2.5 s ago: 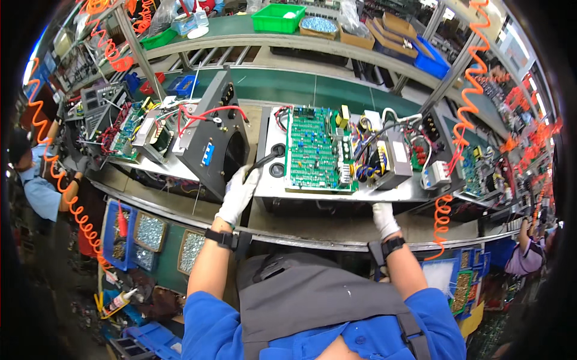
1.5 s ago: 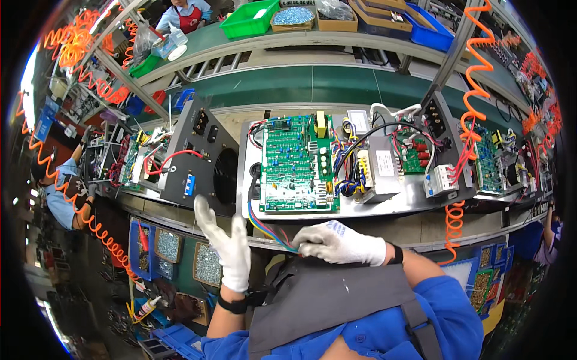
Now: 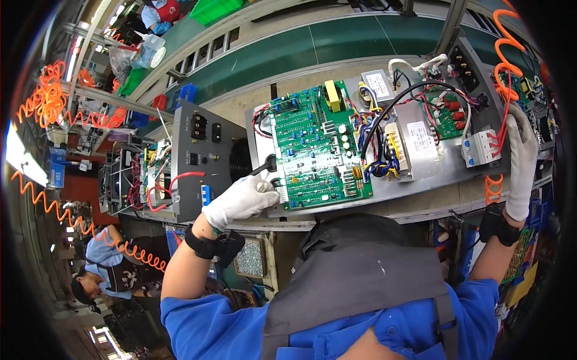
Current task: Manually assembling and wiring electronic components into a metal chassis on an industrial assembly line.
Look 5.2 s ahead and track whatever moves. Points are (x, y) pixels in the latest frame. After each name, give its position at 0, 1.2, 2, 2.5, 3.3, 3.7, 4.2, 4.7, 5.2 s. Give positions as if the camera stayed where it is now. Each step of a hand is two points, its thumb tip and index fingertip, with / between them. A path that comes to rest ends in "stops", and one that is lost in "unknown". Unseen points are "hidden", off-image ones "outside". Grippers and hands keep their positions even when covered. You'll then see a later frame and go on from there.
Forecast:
metal chassis with green circuit board: (374, 139) (380, 143) (363, 120) (352, 114) (331, 118) (368, 143) stops
white cable tie: hidden hidden hidden hidden hidden (401, 289) (355, 287) (382, 243) (370, 254)
left hand: (275, 194)/(264, 205) (277, 198)/(271, 207) (229, 148)/(227, 136) (258, 137)/(262, 145) (256, 167)/(262, 162) (378, 283)/(397, 264) (315, 304)/(318, 291) (327, 264)/(329, 254) (342, 252)/(339, 251)
right hand: (510, 116)/(509, 105) (513, 123)/(510, 110) (478, 84)/(483, 81) (442, 269)/(441, 267) (487, 251)/(490, 252) (430, 286)/(433, 280) (375, 295)/(374, 292) (389, 245)/(390, 241) (380, 259)/(379, 251)

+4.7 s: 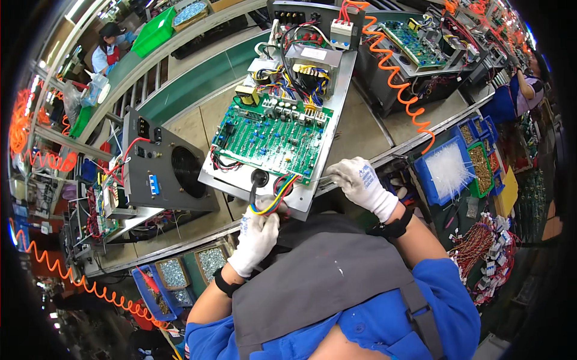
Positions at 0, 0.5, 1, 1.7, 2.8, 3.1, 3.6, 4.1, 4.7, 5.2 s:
white cable tie: (325, 178) (316, 185) (299, 205) hidden hidden hidden (299, 187) (298, 201) stops
left hand: (280, 214)/(279, 205) (289, 197)/(286, 197) (290, 243)/(291, 217) (282, 215)/(280, 206) (285, 214)/(277, 208) (293, 210)/(285, 200) (282, 211)/(286, 200) (297, 226)/(306, 213) (289, 220)/(298, 212) (302, 228)/(305, 222)
right hand: (333, 177)/(331, 173) (328, 189)/(322, 178) (307, 205)/(306, 200) (311, 202)/(316, 200) (306, 207)/(307, 203) (302, 204)/(302, 203) (313, 205)/(308, 192) (309, 193)/(319, 188) (308, 206)/(315, 192) (299, 192)/(315, 185)

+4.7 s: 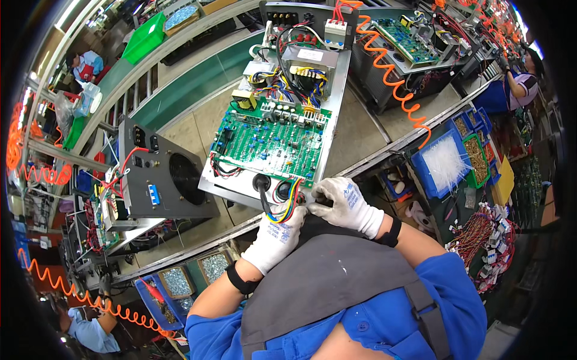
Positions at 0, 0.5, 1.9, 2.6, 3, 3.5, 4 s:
white cable tie: (303, 202) (304, 201) (301, 196) (312, 201) (308, 200) (315, 210) (321, 221)
left hand: (293, 222)/(302, 214) (306, 230)/(310, 224) (302, 213)/(305, 208) (312, 210)/(306, 209) (314, 208)/(307, 206) (303, 200)/(297, 194) (295, 198)/(294, 193)
right hand: (312, 208)/(318, 193) (302, 194)/(317, 186) (306, 198)/(314, 191) (323, 202)/(314, 195) (325, 210)/(317, 203) (306, 241)/(305, 236) (315, 196)/(313, 181)

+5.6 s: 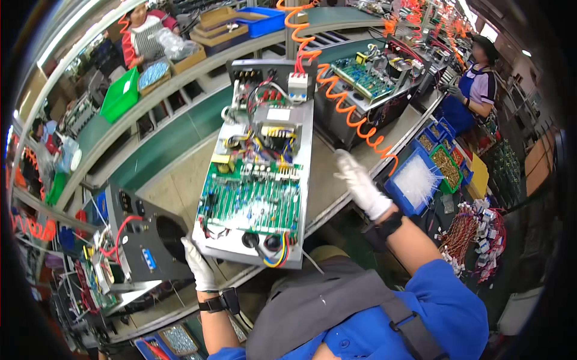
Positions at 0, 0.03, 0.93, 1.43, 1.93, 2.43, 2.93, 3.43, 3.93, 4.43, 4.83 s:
metal chassis with green circuit board: (261, 171) (259, 170) (278, 128) stops
gray control panel with knobs and red wires: hidden hidden hidden outside outside outside hidden (185, 282) (340, 176) (349, 211) (349, 209)
left hand: (187, 245)/(189, 233) (187, 243)/(192, 229) (258, 260)/(255, 253) (274, 295)/(277, 296) outside unknown
right hand: (345, 161)/(338, 154) (335, 158)/(329, 151) (298, 114)/(288, 112) (273, 102)/(265, 100) (148, 216)/(129, 217) (155, 240)/(139, 244) (188, 302)/(168, 302) (226, 219)/(242, 216) (372, 150)/(369, 143) (391, 195)/(385, 192) (379, 198)/(373, 192)

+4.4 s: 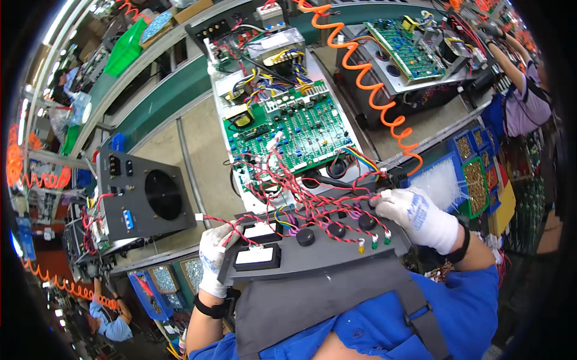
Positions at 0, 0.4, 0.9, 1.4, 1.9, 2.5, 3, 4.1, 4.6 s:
gray control panel with knobs and red wires: (307, 241) (316, 231) (320, 228) (310, 208) (312, 220) (305, 223) (304, 223) (303, 232) (318, 223)
left hand: (241, 236)/(243, 227) (238, 229)/(238, 219) (341, 205)/(338, 162) (242, 265)/(246, 238) (329, 156)/(354, 113) (310, 203)/(302, 191) (301, 207)/(299, 198) (324, 180)/(315, 133) (290, 171)/(289, 173)
right hand: (387, 220)/(380, 214) (377, 211)/(372, 201) (401, 150)/(378, 120) (440, 165)/(429, 159) (356, 139)/(339, 116) (331, 144)/(328, 141) (341, 152)/(338, 149) (381, 106)/(362, 126) (352, 94)/(354, 89)

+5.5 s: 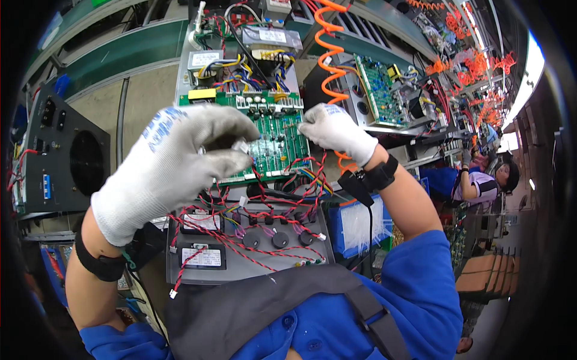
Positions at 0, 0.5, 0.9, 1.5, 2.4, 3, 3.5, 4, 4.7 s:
gray control panel with knobs and red wires: (248, 238) (250, 247) (253, 247) (251, 243) (253, 243) (249, 242) (247, 243) (241, 243) (225, 285)
left hand: (238, 160)/(245, 148) (264, 147)/(269, 122) (264, 226)/(262, 216) (243, 233)/(249, 222) (263, 166)/(265, 143) (213, 207)/(215, 199) (189, 218)/(180, 210) (143, 218)/(156, 189) (32, 151)/(46, 134)
right hand: (300, 127)/(314, 134) (288, 151)/(270, 137) (288, 168)/(284, 161) (284, 176)/(278, 170) (269, 181)/(261, 147) (281, 176)/(278, 168) (281, 178)/(280, 169) (266, 196)/(265, 171) (229, 224)/(213, 213)

